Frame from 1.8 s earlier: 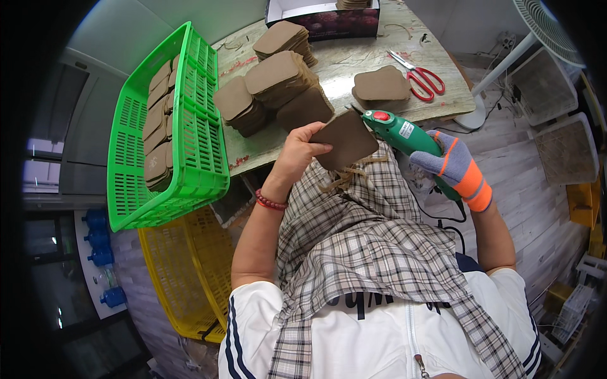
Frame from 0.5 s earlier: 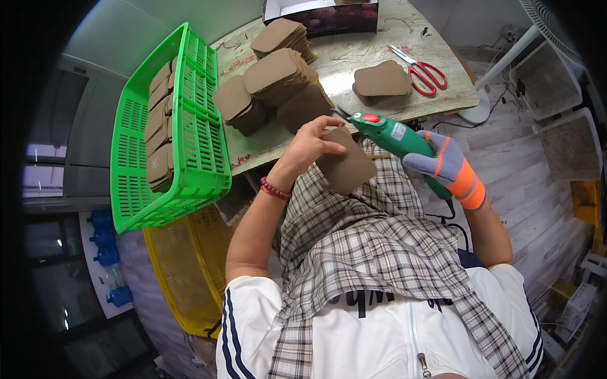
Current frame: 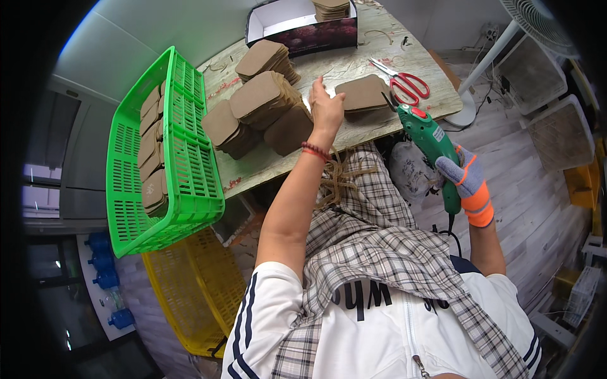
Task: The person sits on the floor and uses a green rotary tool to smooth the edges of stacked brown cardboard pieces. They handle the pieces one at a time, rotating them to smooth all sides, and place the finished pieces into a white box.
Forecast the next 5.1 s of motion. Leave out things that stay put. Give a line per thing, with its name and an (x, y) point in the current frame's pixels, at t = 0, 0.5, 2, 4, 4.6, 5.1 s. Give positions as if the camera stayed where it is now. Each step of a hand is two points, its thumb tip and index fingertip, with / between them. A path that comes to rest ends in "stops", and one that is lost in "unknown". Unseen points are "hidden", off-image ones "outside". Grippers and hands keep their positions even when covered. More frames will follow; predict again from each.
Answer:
green electric cutter: (432, 140) (406, 150) (395, 138) (380, 166) (426, 140) (409, 149)
brown cardboard piece: (288, 131) (290, 129) (331, 140) (331, 184) (354, 98) (358, 94)
left hand: (341, 94)/(328, 83) (284, 134)/(269, 131) (341, 145)/(338, 130) (334, 173)/(334, 160) (335, 90)/(332, 81) (249, 107)/(237, 88)
right hand: (438, 159)/(436, 153) (411, 167)/(412, 161) (397, 163)/(401, 152) (387, 187)/(387, 171) (432, 157)/(429, 154) (415, 168)/(415, 159)

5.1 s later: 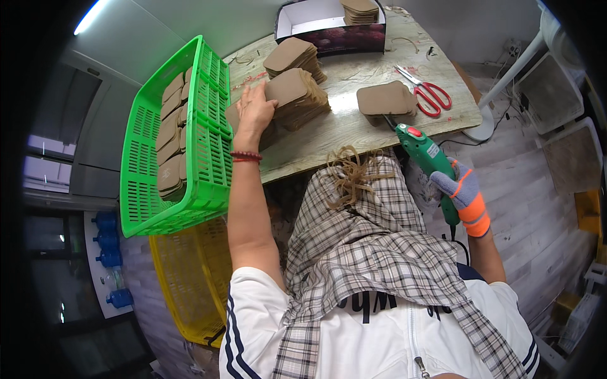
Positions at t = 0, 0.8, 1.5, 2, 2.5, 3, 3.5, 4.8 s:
green electric cutter: (428, 157) (399, 148) (403, 141) (419, 142) (407, 154) (403, 166) (393, 167) (423, 151)
brown cardboard piece: (284, 88) (284, 99) (331, 114) (343, 134) (352, 162) (324, 160) (343, 180) (380, 98)
left hand: (273, 102)/(263, 83) (292, 109)/(281, 96) (343, 125)/(331, 110) (341, 146)/(338, 124) (341, 172)/(349, 150) (316, 148)/(309, 138) (344, 168)/(343, 155) (274, 99)/(272, 73)
right hand: (432, 176)/(432, 167) (401, 169)/(408, 157) (403, 162)/(409, 150) (423, 163)/(427, 151) (412, 176)/(416, 161) (411, 184)/(412, 173) (400, 189)/(402, 173) (426, 170)/(428, 162)

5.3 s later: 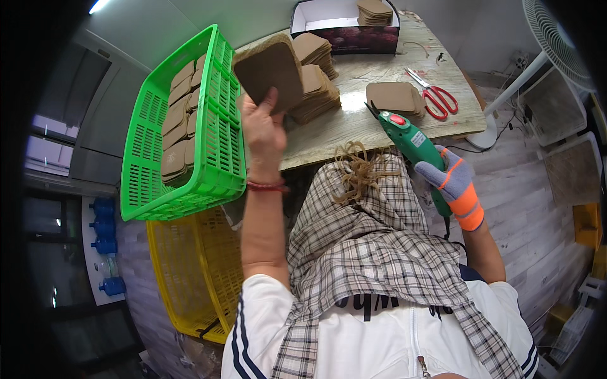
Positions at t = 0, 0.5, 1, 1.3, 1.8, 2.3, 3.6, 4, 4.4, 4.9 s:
green electric cutter: (415, 145) (407, 142) (413, 133) (424, 136) (419, 152) (417, 161) (447, 157) (430, 160) (423, 162) (410, 150)
brown cardboard piece: (269, 75) (324, 90) (350, 109) (353, 124) (362, 149) (338, 148) (385, 89) (391, 92) stops
brown cardboard piece: (311, 80) (311, 80) (311, 80) (311, 80) (311, 80) (311, 80) (311, 80) (311, 80) (303, 78) (309, 95)
left hand: (277, 90)/(267, 84) (327, 102)/(318, 89) (354, 122)/(347, 109) (352, 135)/(348, 118) (349, 158)/(356, 140) (329, 140)/(323, 130) (371, 85)/(367, 75) (281, 92)/(273, 73) (282, 91)/(272, 72) (310, 105)/(299, 93)
right hand: (417, 165)/(421, 156) (409, 163)/(413, 156) (414, 153)/(417, 147) (425, 157)/(429, 149) (422, 174)/(425, 160) (424, 181)/(424, 170) (449, 177)/(449, 166) (431, 178)/(431, 168) (422, 182)/(425, 170) (410, 170)/(416, 159)

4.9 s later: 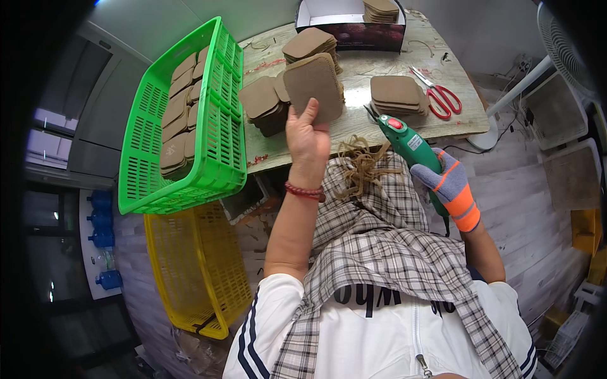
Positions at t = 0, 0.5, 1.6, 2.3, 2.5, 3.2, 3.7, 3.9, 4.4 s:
green electric cutter: (413, 148) (414, 143) (433, 151) (423, 161) (418, 165) (403, 161) (444, 157) (443, 160) (423, 158)
brown cardboard piece: (314, 89) (339, 84) (369, 133) (343, 144) (346, 151) (353, 178) (391, 87) (396, 90) (396, 90)
left hand: (313, 100)/(301, 87) (340, 96)/(334, 87) (359, 140)/(362, 125) (333, 133)/(328, 124) (339, 141)/(337, 130) (353, 164)/(361, 141) (373, 73)/(365, 66) (322, 67)/(321, 52) (290, 90)/(281, 77)
right hand: (413, 168)/(418, 157) (412, 162)/(417, 154) (438, 172)/(440, 161) (429, 181)/(428, 171) (425, 185)/(426, 173) (409, 182)/(411, 169) (448, 178)/(446, 165) (447, 181)/(445, 168) (427, 179)/(428, 170)

